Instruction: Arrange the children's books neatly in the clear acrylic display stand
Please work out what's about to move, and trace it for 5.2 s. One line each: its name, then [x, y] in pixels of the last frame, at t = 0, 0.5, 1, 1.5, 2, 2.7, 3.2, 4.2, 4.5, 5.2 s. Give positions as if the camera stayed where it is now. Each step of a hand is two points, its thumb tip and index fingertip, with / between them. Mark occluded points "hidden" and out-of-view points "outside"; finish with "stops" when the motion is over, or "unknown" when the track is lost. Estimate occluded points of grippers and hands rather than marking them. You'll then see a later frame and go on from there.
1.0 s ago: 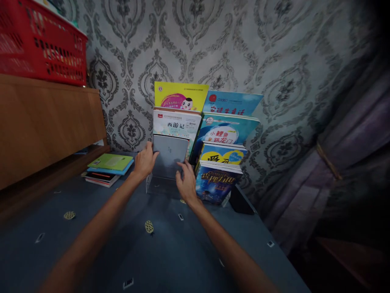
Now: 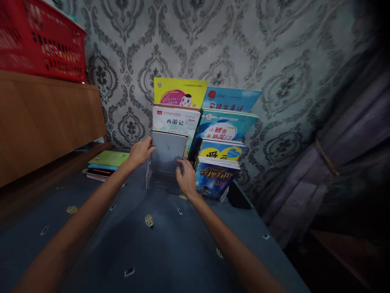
green paperback with guitar-playing boy on cover: [110, 159] [110, 159] [110, 159] [110, 159] [112, 159] [115, 171] [113, 194] [136, 228] stops
left hand: [154, 147]/[152, 144] [154, 147]/[151, 144] [152, 147]/[149, 142] [128, 166]/[124, 159] [126, 170]/[120, 163] [119, 183]/[123, 178] [114, 211]/[120, 205] [128, 214]/[127, 196] [123, 210]/[127, 198] [121, 209]/[126, 198]
right hand: [178, 167]/[175, 160] [180, 167]/[177, 158] [180, 168]/[177, 158] [179, 177]/[176, 168] [172, 195]/[165, 188] [169, 200]/[161, 196] [164, 205]/[156, 203] [153, 221]/[147, 213] [124, 232]/[120, 218] [153, 224]/[151, 207]

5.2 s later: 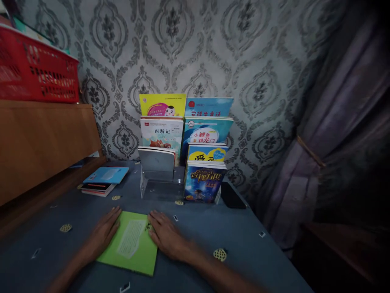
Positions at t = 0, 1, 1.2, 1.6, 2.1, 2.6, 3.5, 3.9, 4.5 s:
green paperback with guitar-playing boy on cover: [130, 241] [161, 241] [157, 242] [157, 238] [156, 246] [161, 243] [174, 230] [182, 234] [180, 250]
left hand: [116, 223]/[121, 211] [138, 230]/[150, 219] [150, 243]/[163, 230] [154, 251]/[166, 241] [165, 265]/[174, 245] [150, 272]/[155, 240] [155, 226]/[147, 240] [163, 212]/[162, 218] [158, 226]/[157, 218]
right hand: [148, 234]/[146, 217] [165, 275]/[155, 260] [167, 278]/[157, 263] [174, 274]/[160, 257] [181, 276]/[173, 272] [185, 244]/[176, 233] [191, 237]/[188, 231] [199, 230]/[187, 226] [191, 233]/[189, 214]

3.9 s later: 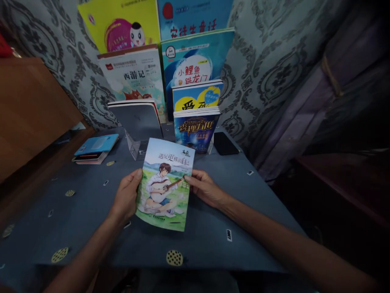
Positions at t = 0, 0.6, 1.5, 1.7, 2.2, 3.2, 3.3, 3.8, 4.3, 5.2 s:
green paperback with guitar-playing boy on cover: [165, 184] [171, 196] [171, 197] [169, 199] [169, 197] [158, 191] stops
left hand: [146, 168]/[150, 174] [150, 181]/[151, 174] [153, 182]/[155, 169] [153, 180]/[158, 172] [188, 245]/[193, 211] [181, 189]/[178, 183] stops
right hand: [184, 178]/[175, 177] [183, 181]/[182, 166] [176, 180]/[174, 167] [176, 180]/[174, 169] [178, 179]/[176, 173] [191, 167]/[184, 167] [191, 166]/[185, 166] [195, 163]/[187, 164] [197, 162]/[189, 165] [192, 168]/[191, 177]

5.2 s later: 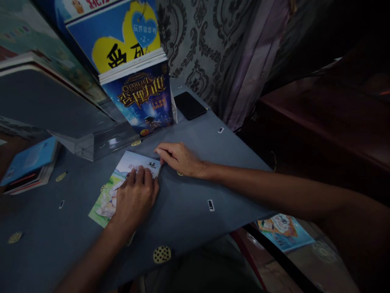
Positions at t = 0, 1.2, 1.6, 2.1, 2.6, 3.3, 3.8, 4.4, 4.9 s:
green paperback with guitar-playing boy on cover: [124, 192] [119, 193] [119, 190] [119, 192] [118, 192] [115, 195] [126, 194] [120, 197] [119, 195]
left hand: [153, 177]/[148, 170] [139, 221]/[140, 199] [140, 222]/[143, 206] [135, 221]/[143, 210] [136, 224]/[143, 211] [129, 224]/[140, 210] [113, 192]/[111, 178] [97, 181]/[97, 173] unknown
right hand: [156, 150]/[159, 161] [141, 165]/[136, 163] [142, 169]/[136, 165] [136, 194]/[130, 202] [136, 215]/[137, 221] [137, 213]/[134, 212] [130, 184]/[130, 158] [136, 238]/[127, 190] [136, 199]/[133, 168]

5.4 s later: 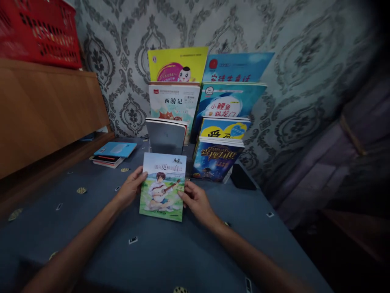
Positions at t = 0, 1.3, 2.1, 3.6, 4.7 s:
green paperback with guitar-playing boy on cover: [163, 186] [156, 179] [165, 163] [167, 124] [168, 134]
left hand: [150, 172]/[152, 166] [155, 189]/[154, 184] [163, 169]/[158, 161] [163, 135]/[158, 124] [159, 140]/[154, 137]
right hand: [175, 192]/[174, 189] [177, 196]/[171, 190] [178, 172]/[175, 166] [180, 138]/[178, 132] [183, 143]/[181, 131]

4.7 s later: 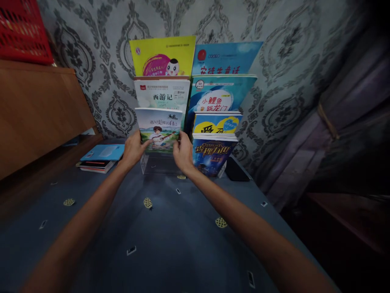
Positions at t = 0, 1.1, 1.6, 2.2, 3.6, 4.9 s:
left hand: [151, 140]/[145, 137] [147, 137]/[144, 135] [146, 137]/[143, 131] stops
right hand: [176, 141]/[173, 129] [170, 149]/[173, 135] stops

